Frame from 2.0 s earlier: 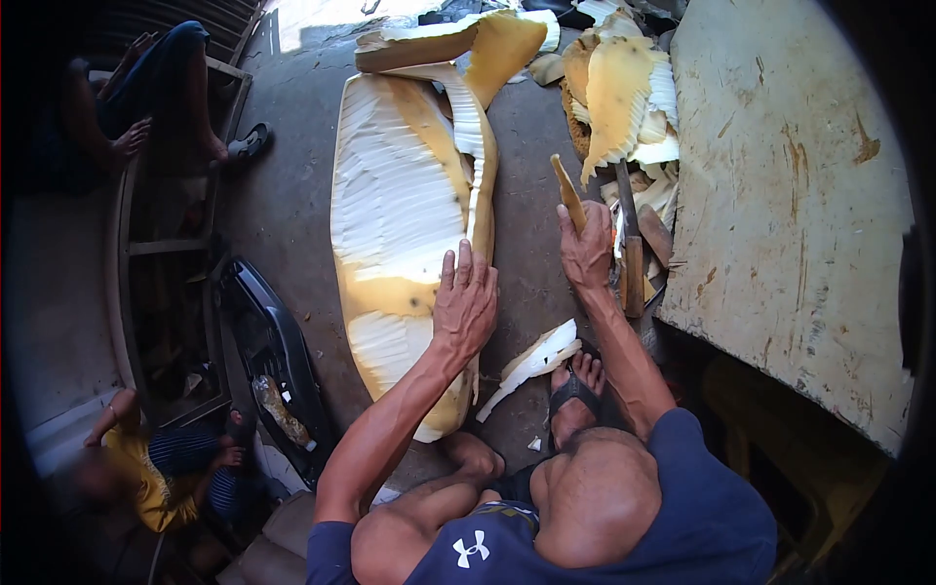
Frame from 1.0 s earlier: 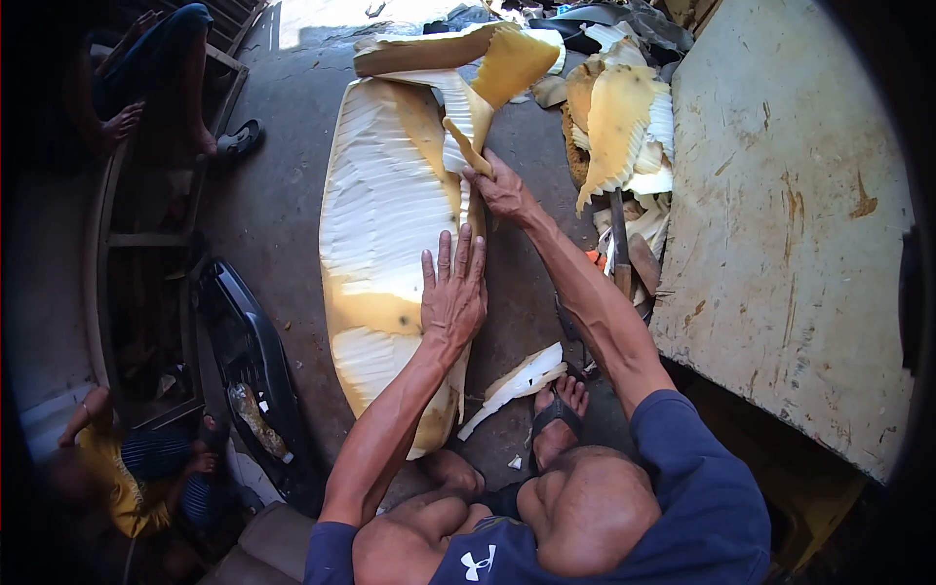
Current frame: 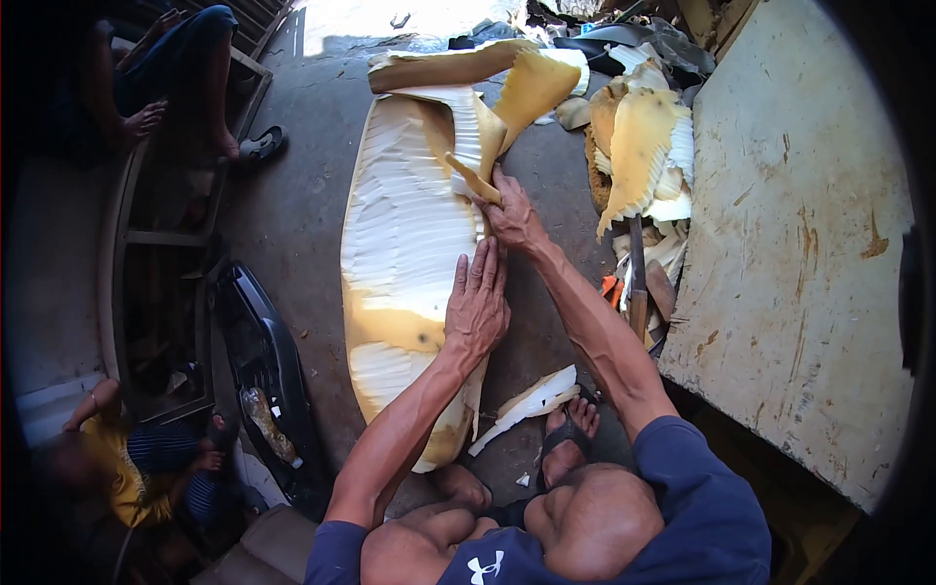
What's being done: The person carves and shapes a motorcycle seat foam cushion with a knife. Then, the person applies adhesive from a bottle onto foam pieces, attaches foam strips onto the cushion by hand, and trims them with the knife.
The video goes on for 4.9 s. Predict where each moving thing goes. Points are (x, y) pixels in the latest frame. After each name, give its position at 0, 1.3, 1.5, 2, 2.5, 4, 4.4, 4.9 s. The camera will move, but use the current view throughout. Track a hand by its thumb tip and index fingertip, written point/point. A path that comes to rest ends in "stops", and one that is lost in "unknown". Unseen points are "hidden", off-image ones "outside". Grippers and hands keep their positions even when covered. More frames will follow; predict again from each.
long curved foam strip: (471, 132) (431, 112) (429, 109) (425, 105) (418, 112) (474, 209) (487, 241) (452, 296)
small yellow foam scrap: (472, 178) (458, 125) (451, 129) (439, 124) (428, 117) (519, 216) (527, 256) (545, 262)
left hand: (501, 301)/(499, 251) (502, 299)/(499, 253) (502, 300)/(499, 253) (502, 301)/(498, 254) (502, 300)/(497, 252) (458, 209)/(456, 194) (466, 253)/(466, 245) (433, 294)/(440, 288)
right hand: (474, 197)/(488, 166) (437, 157)/(457, 124) (434, 159)/(454, 124) (431, 153)/(442, 119) (426, 141)/(432, 104) (495, 237)/(472, 234) (486, 250)/(492, 222) (537, 290)/(550, 280)

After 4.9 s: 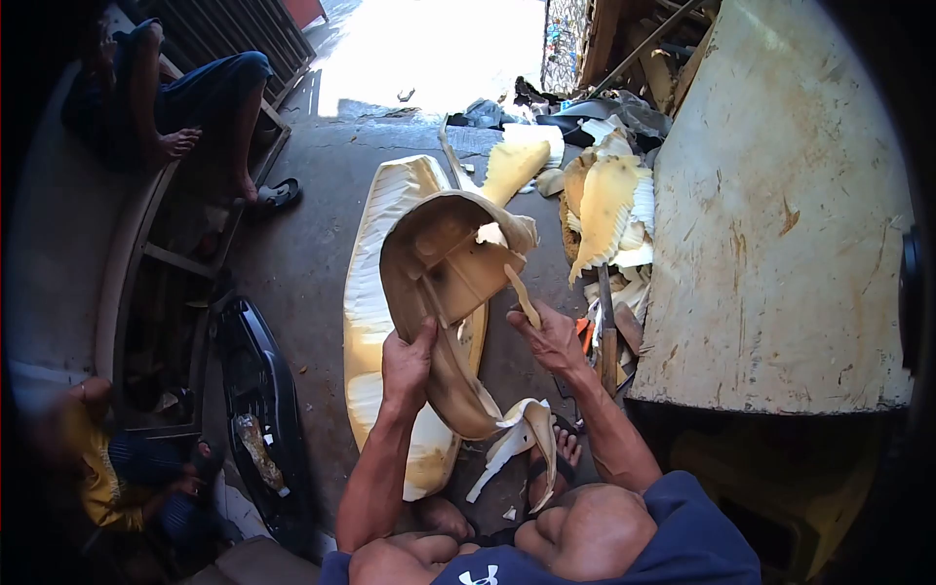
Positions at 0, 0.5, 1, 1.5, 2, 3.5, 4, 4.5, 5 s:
long curved foam strip: (446, 322) (428, 301) (437, 330) (460, 348) (462, 353) (457, 355) (387, 364) (399, 301) (399, 301)
small yellow foam scrap: (522, 297) (608, 369) (584, 452) (514, 402) (558, 417) (510, 388) (588, 324) (576, 349) (395, 424)
long knife with wooden handle: hidden (613, 328) (528, 344) (462, 340) (513, 323) (464, 332) (574, 287) (567, 284) (508, 313)
left hand: (431, 317)/(436, 316) (402, 285)/(392, 286) (418, 310)/(392, 302) (441, 331)/(406, 301) (443, 330)/(406, 294) (445, 329)/(404, 291) (368, 294)/(329, 249) (356, 314)/(334, 289) (258, 445)/(240, 444)
right hand: (516, 318)/(527, 313) (609, 387)/(628, 364) (564, 454)/(575, 417) (521, 416)/(516, 381) (536, 416)/(545, 394) (516, 384)/(494, 349) (556, 333)/(570, 307) (553, 367)/(569, 347) (400, 398)/(371, 399)

